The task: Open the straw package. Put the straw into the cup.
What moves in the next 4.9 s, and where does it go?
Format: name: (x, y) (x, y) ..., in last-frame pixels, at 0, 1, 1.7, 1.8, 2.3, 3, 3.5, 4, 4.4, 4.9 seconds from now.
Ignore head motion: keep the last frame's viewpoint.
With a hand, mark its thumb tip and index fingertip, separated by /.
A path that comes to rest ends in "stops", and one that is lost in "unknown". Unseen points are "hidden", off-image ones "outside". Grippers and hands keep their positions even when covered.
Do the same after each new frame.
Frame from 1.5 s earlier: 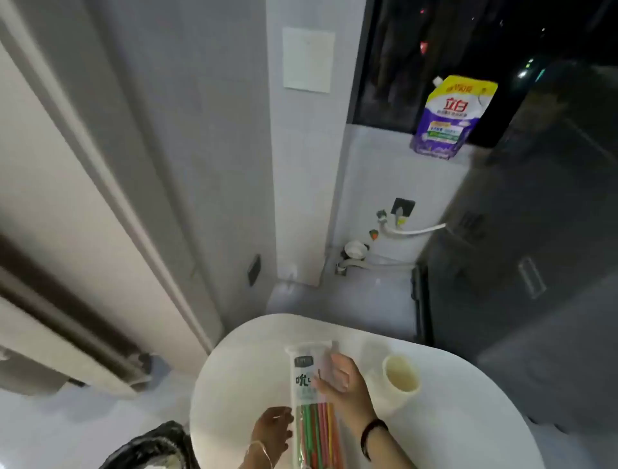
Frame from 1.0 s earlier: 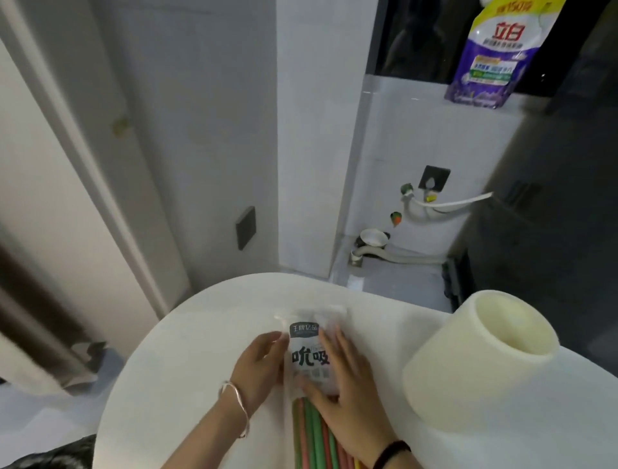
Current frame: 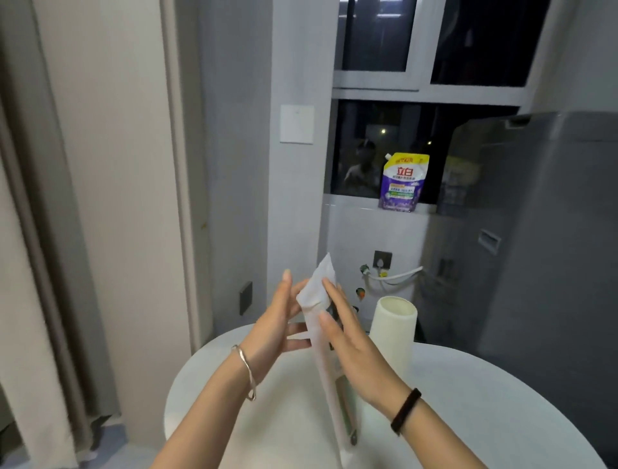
plastic straw package: (334, 366) (331, 427) (318, 426) (317, 426) (316, 428) (324, 380) (290, 353) (272, 302) (283, 280) (258, 339)
left hand: (295, 271)/(327, 279) (345, 318)/(334, 332) (326, 325)/(324, 354) (321, 330)/(325, 358) (314, 344)/(321, 368) (288, 310)/(341, 375) (302, 306)/(342, 323) (392, 367)/(336, 325) (369, 322)/(336, 312) (329, 327)/(321, 327)
right hand: (320, 311)/(321, 274) (342, 339)/(345, 367) (328, 347)/(308, 360) (328, 350)/(307, 362) (326, 349)/(309, 371) (328, 313)/(324, 327) (340, 305)/(332, 308) (403, 339)/(366, 334) (374, 328)/(357, 320) (362, 334)/(353, 341)

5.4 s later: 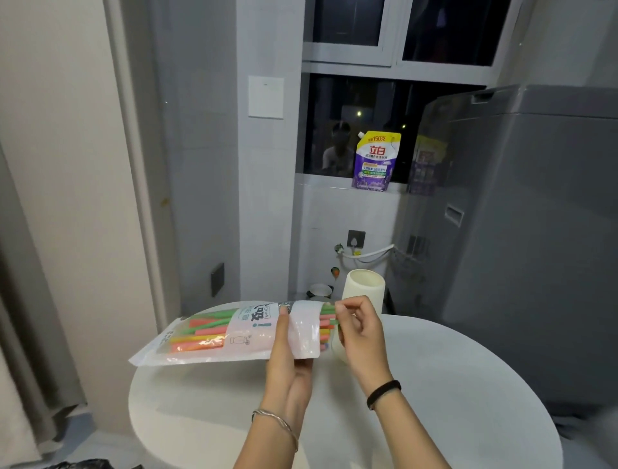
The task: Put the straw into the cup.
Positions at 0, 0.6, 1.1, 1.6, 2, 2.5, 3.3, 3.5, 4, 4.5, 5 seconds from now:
plastic straw package: (232, 334) (238, 339) (250, 319) (259, 317) (244, 314) (244, 309) (263, 284) (253, 302) (243, 330) (260, 335) (273, 327)
small bunch of green, pink and orange straws: (326, 311) (346, 303) (428, 247) (410, 242) (377, 279) (376, 273) stops
bunch of mostly green straws: hidden hidden hidden hidden hidden hidden hidden hidden (341, 310) (357, 308) (387, 290)
left hand: (288, 307)/(296, 306) (291, 308)/(302, 308) (298, 292)/(300, 293) (305, 293)/(306, 298) (296, 294)/(311, 300) (301, 294)/(305, 296) (334, 305)/(320, 294) (313, 302)/(302, 294) (290, 307)/(291, 306) (302, 308)/(310, 308) (311, 298)/(320, 298)
right hand: (338, 305)/(337, 309) (374, 287)/(369, 293) (428, 228)/(414, 252) (399, 228)/(400, 250) (368, 271)/(374, 274) (376, 271)/(374, 271) (383, 309)/(353, 303) (359, 300)/(349, 310) (354, 295)/(357, 298) (354, 294)/(349, 296) (367, 281)/(366, 280)

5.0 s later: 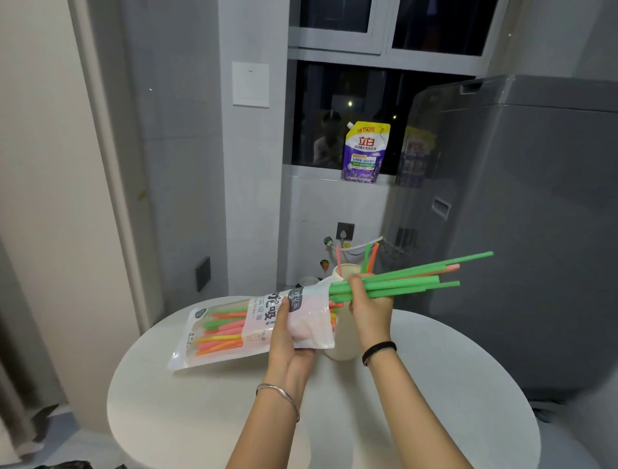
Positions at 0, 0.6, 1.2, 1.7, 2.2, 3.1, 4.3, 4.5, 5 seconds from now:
plastic straw package: (255, 326) (251, 307) (248, 303) (241, 306) (239, 309) (224, 294) (227, 338) (227, 343) (236, 336)
bunch of mostly green straws: (372, 285) (450, 218) (451, 208) (373, 235) (355, 270) stops
bunch of green and red straws: hidden hidden hidden hidden hidden hidden (325, 312) (339, 309) (358, 297)
left hand: (295, 295)/(304, 295) (293, 275)/(292, 277) (294, 270)/(291, 274) (286, 277)/(284, 280) (285, 280)/(283, 283) (290, 298)/(276, 294) (271, 309)/(285, 308) (269, 311)/(280, 307) (276, 304)/(287, 303)
right hand: (352, 277)/(351, 276) (431, 208)/(425, 214) (429, 201)/(425, 210) (355, 233)/(362, 246) (346, 252)/(358, 253) (337, 301)/(315, 299) (343, 294)/(338, 299) (362, 286)/(350, 300) (370, 274)/(357, 292)

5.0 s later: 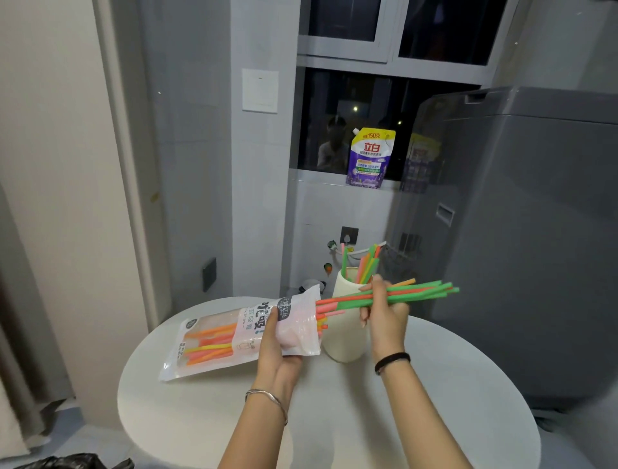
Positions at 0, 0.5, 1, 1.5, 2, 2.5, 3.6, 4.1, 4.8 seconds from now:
plastic straw package: (243, 335) (239, 327) (246, 325) (244, 329) (234, 313) (237, 276) (237, 335) (251, 331) (249, 331)
bunch of green and red straws: (362, 299) (431, 233) (398, 232) (360, 272) (362, 274) (362, 274) hidden hidden hidden
bunch of pink and yellow straws: hidden hidden hidden hidden hidden (335, 340) (331, 316) (343, 317) (362, 311)
left hand: (283, 304)/(293, 303) (278, 294)/(280, 295) (287, 296)/(290, 295) (286, 301)/(288, 300) (289, 299)/(285, 300) (305, 294)/(289, 292) (281, 308)/(287, 306) (296, 312)/(302, 311) (292, 309)/(298, 306)
right hand: (375, 277)/(362, 294) (439, 205)/(420, 226) (398, 205)/(389, 228) (361, 235)/(369, 240) (349, 299)/(334, 299) (341, 317)/(324, 317) (361, 297)/(360, 312) (345, 304)/(336, 307) (357, 294)/(348, 305)

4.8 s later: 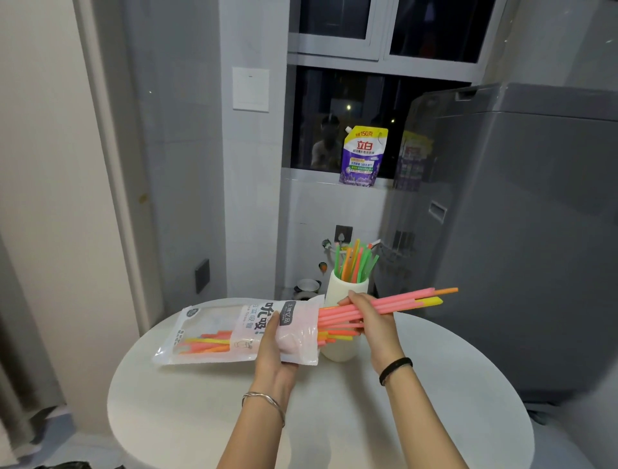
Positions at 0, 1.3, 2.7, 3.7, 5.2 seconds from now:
plastic straw package: (241, 333) (238, 329) (227, 328) (227, 339) (242, 331)
bunch of pink and yellow straws: (355, 310) (376, 229) (348, 273) (348, 273) hidden
bunch of orange, blue and yellow straws: hidden hidden (321, 322) (321, 322) (413, 206)
left hand: (285, 309)/(291, 307) (278, 300)/(284, 301) (270, 300)/(272, 301) (272, 309)/(270, 309) (282, 300)/(283, 299)
right hand: (350, 294)/(341, 305) (363, 217)/(361, 236) (352, 284)/(342, 285) (360, 297)/(354, 309) (404, 190)/(394, 211)

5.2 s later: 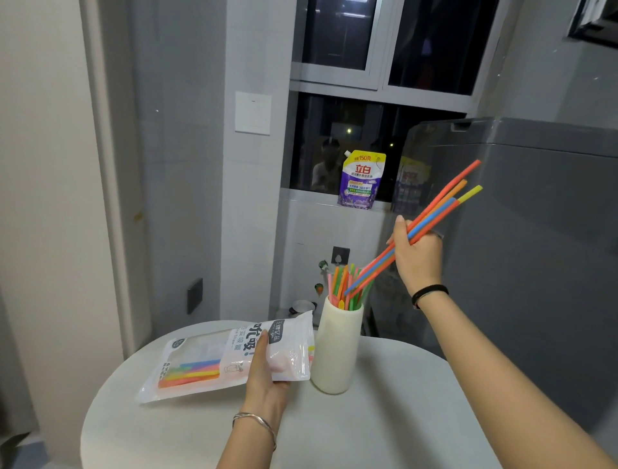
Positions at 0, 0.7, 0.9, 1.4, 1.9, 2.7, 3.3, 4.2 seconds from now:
plastic straw package: (230, 359) (229, 361) (229, 361) (231, 360) (230, 360) (237, 295) (207, 351) (236, 357)
bunch of orange, blue and yellow straws: (408, 235) (389, 245) (376, 251) (352, 294) (347, 302) stops
bunch of pink, blue and lime straws: hidden hidden hidden hidden hidden (315, 384) (306, 355) (345, 351)
left hand: (274, 327)/(275, 326) (272, 328)/(272, 329) (273, 328)/(274, 328) (274, 329)/(276, 328) (273, 329)/(275, 329) (297, 326)/(282, 322) (256, 332)/(255, 332) (284, 341)/(282, 338)
right hand: (400, 218)/(390, 239) (375, 234)/(374, 258) (361, 242)/(364, 265) (344, 257)/(359, 236) (339, 268)/(343, 248) (318, 353)/(303, 345) (336, 333)/(335, 350) (330, 338)/(325, 346)

